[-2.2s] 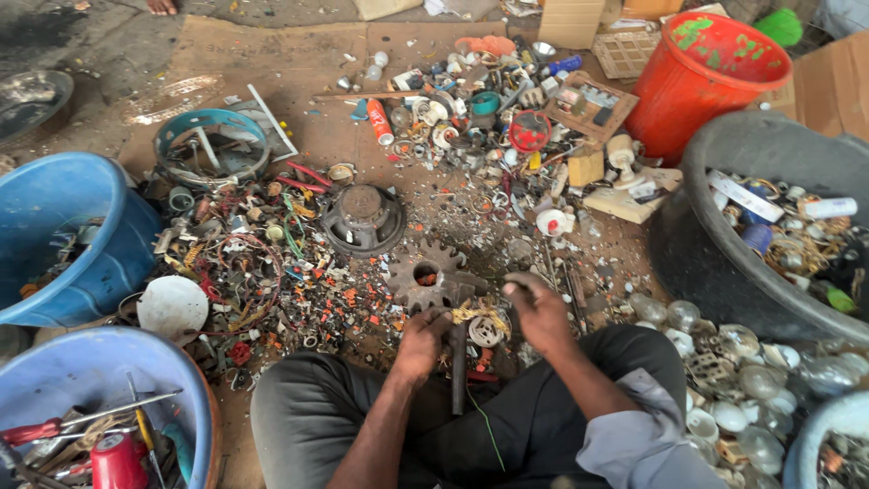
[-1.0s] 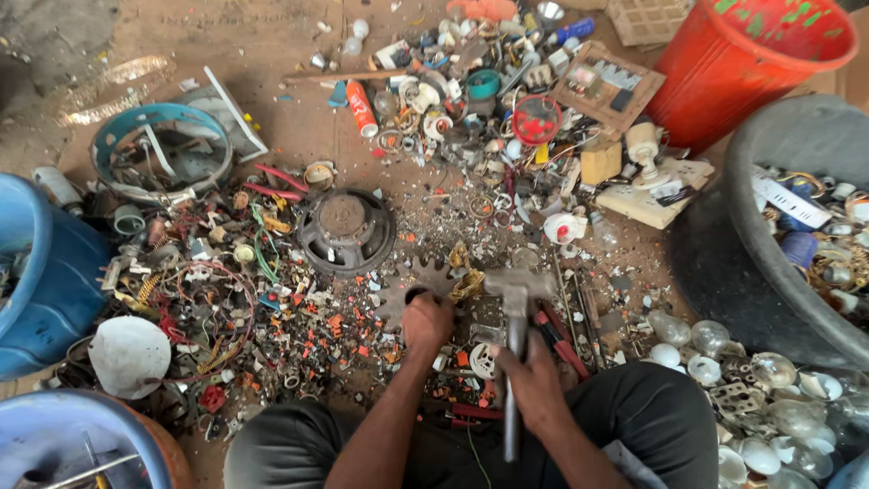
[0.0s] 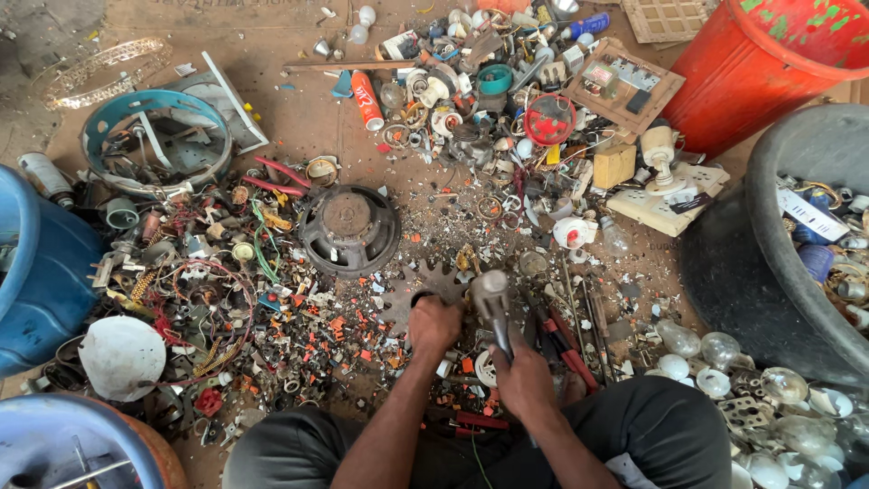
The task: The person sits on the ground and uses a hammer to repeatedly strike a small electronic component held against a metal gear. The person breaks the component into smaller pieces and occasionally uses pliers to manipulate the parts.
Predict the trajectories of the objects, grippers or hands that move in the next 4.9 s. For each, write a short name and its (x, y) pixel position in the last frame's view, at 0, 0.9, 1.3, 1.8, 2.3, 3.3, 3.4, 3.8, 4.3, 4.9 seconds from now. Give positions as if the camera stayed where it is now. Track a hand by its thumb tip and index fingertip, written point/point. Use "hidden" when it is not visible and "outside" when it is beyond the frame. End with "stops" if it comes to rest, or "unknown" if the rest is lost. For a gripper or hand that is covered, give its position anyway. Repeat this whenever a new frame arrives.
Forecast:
steel hammer with dark handle: (501, 334) (526, 332) (552, 330) (534, 345) (518, 354) (502, 358) (510, 357) (505, 383) (483, 423) (524, 365)
small yellowish component with tangled wires: (467, 295) (475, 293) (475, 295) (478, 302) (477, 304) (474, 301) (474, 302) (473, 302) (474, 317) (479, 303)
left hand: (460, 304)/(451, 321) (454, 309)/(443, 316) (454, 309)/(443, 319) (453, 314)/(444, 320) (456, 314)/(448, 320) (456, 310)/(441, 315) (455, 305)/(444, 310) (451, 304)/(453, 315) (447, 330)/(437, 330) (463, 298)/(454, 308)
right hand: (493, 350)/(513, 318) (509, 352)/(523, 341) (532, 339)/(565, 314) (518, 349)/(544, 319) (508, 356)/(543, 327) (487, 364)/(508, 336) (497, 358)/(513, 330) (490, 383)/(491, 381) (479, 397)/(468, 407) (510, 368)/(519, 344)

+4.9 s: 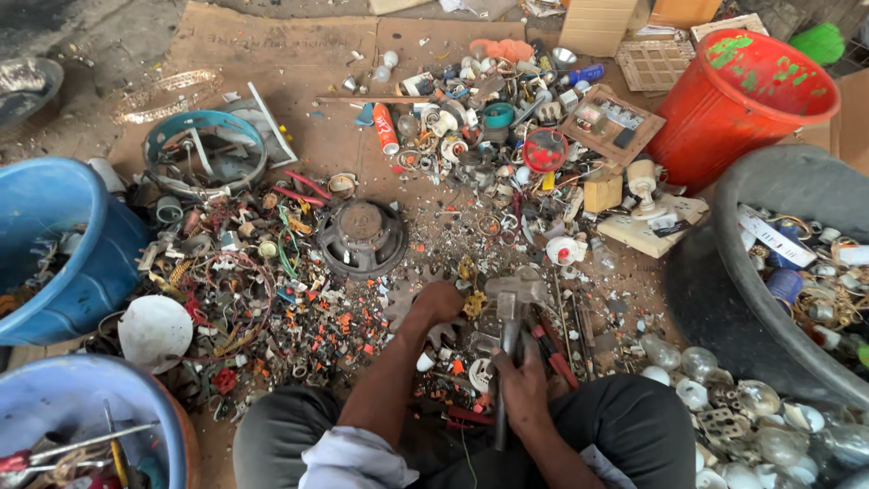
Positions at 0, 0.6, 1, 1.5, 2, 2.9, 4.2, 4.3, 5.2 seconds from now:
steel hammer with dark handle: (508, 348) (499, 336) (525, 329) (524, 337) (514, 336) (447, 421) (454, 423) stops
small yellowish component with tangled wires: (474, 304) (470, 305) (474, 303) (474, 307) (473, 310) (445, 353) (426, 355) (429, 361) (453, 328)
left hand: (459, 298)/(451, 309) (459, 293)/(466, 289) (451, 300)/(444, 307) (457, 296)/(450, 303) (454, 298)/(459, 296) (426, 360)/(426, 354) (411, 371)/(421, 379) (416, 371)/(422, 378) (451, 339)/(457, 326)
right hand: (497, 355)/(507, 336) (486, 345)/(507, 317) (501, 346)/(529, 319) (504, 344)/(526, 322) (500, 346)/(525, 317) (441, 428)/(451, 412) (467, 338)/(472, 309) (439, 359)/(446, 331) (504, 346)/(503, 342)

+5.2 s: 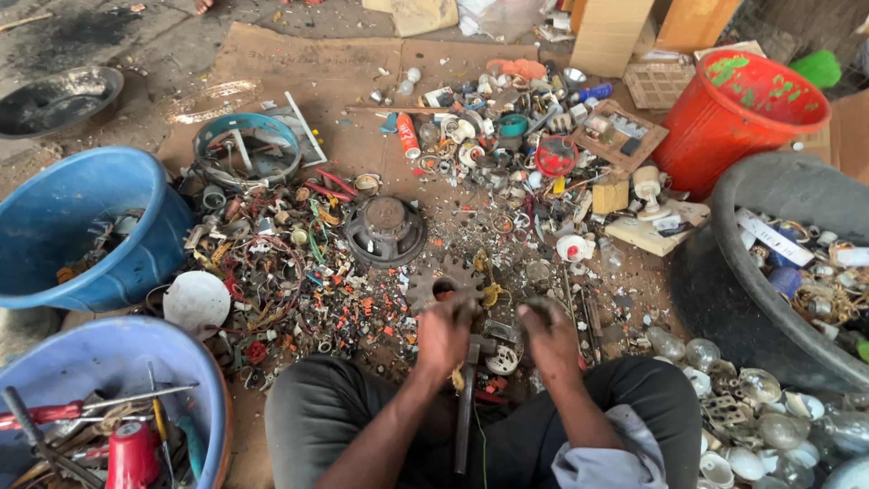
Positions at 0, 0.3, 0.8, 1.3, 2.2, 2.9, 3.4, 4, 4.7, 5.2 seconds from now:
steel hammer with dark handle: (467, 394) (465, 397) (482, 390) (509, 323) (538, 305) (509, 330) (502, 336) (530, 322) (507, 365) (453, 408)
small yellowish component with tangled wires: (468, 302) (506, 267) (478, 292) (478, 290) (483, 291) (478, 289) (477, 295) (484, 291) (469, 290) (452, 351)
left hand: (467, 310)/(472, 300) (525, 265)/(530, 256) (469, 295)/(471, 290) (467, 283)/(470, 280) (465, 287)/(470, 286) (472, 284)/(472, 283) (469, 287)/(470, 285) (471, 288)/(472, 288) (458, 290)/(462, 282) (446, 345)/(446, 339)
right hand: (515, 318)/(514, 316) (450, 388)/(474, 366) (473, 377)/(471, 390) (496, 321)/(502, 319) (522, 314)/(531, 302) (494, 323)/(514, 323) (495, 329)/(505, 330) (525, 325)/(531, 318) (493, 360)/(492, 366) (462, 394)/(475, 380)

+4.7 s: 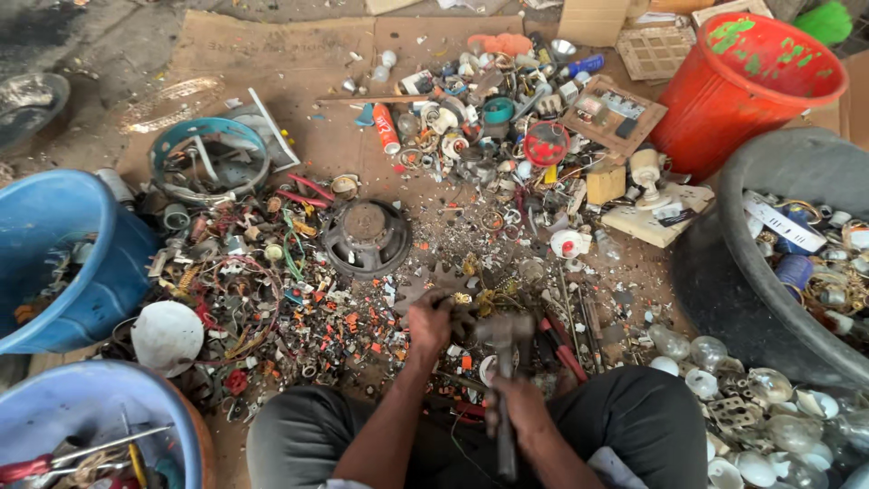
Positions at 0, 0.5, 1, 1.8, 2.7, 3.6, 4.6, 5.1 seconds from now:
steel hammer with dark handle: (504, 380) (449, 425) (449, 425) (449, 425) (449, 425) (449, 425) (449, 425) (464, 428)
small yellowish component with tangled wires: (460, 299) (445, 368) (667, 300) hidden hidden hidden hidden hidden
small metal component with tan wires: hidden hidden hidden hidden (474, 358) (482, 362) (480, 298) (483, 299)
left hand: (448, 300)/(452, 290) (438, 363)/(438, 356) (454, 355)/(453, 347) (512, 302)/(511, 292) (438, 338)/(441, 337) (457, 357)/(461, 348) (463, 296)/(453, 298) (463, 301)/(456, 302)
right hand: (489, 376)/(488, 380) (458, 413)/(471, 395) (680, 316)/(672, 307) (580, 287)/(579, 279) (490, 362)/(482, 357) (494, 358)/(489, 345) (474, 345)/(483, 338) (439, 416)/(451, 399)

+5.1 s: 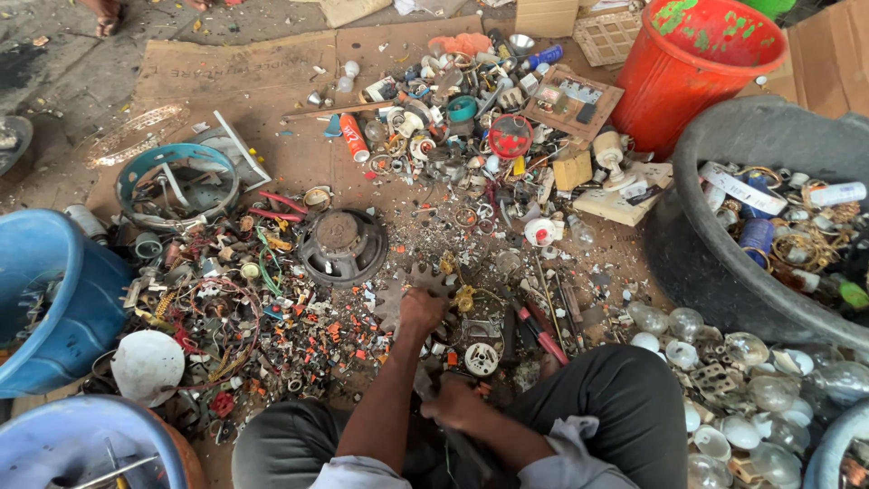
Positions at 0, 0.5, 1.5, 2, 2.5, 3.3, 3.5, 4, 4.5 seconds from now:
steel hammer with dark handle: (451, 428) (496, 353) (493, 330) (443, 421) (461, 432) stops
small metal component with tan wires: (460, 297) (459, 299) (451, 301) (423, 315) (387, 333) (392, 332) (410, 350) (388, 338) hidden
small round yellow cap: hidden hidden (472, 278) (472, 278) (470, 295) (467, 323) (475, 351) (476, 360) (462, 358)
left hand: (440, 302)/(434, 304) (438, 299)/(431, 301) (438, 301)/(438, 298) (392, 316)/(397, 316) (384, 301)/(393, 307) (371, 298)/(394, 313) (378, 309)/(416, 312) (325, 315)/(356, 310) (448, 361)/(452, 350)
right hand: (426, 418)/(438, 401) (484, 349)/(502, 321) (484, 332)/(510, 298) (433, 425)/(441, 398) (485, 281)/(492, 275) (471, 330)/(476, 312) (481, 357)/(482, 339) (481, 364)/(481, 345) (469, 367)/(470, 355)

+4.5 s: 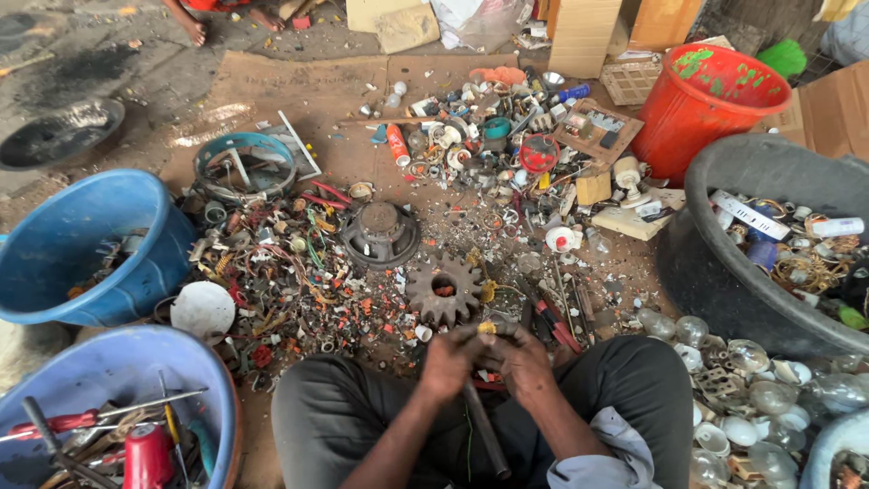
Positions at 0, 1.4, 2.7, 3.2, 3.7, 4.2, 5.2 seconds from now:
red and black handled pliers: (553, 321) (533, 306) (450, 359) (458, 359) (461, 358) (472, 380) (472, 380)
small round yellow cap: (486, 329) (405, 312) (408, 294) (391, 296) (406, 300) (478, 327) hidden
left hand: (472, 335)/(475, 327) (403, 309)/(405, 307) (403, 297)/(407, 297) (383, 295)/(384, 293) (406, 304)/(410, 298) (465, 342)/(476, 335) (413, 319)/(403, 311)
right hand: (492, 338)/(493, 329) (529, 303)/(540, 313) (458, 389)/(449, 380) (470, 389)/(457, 371) (468, 379)/(474, 377) (488, 330)/(480, 334) (503, 291)/(504, 286)

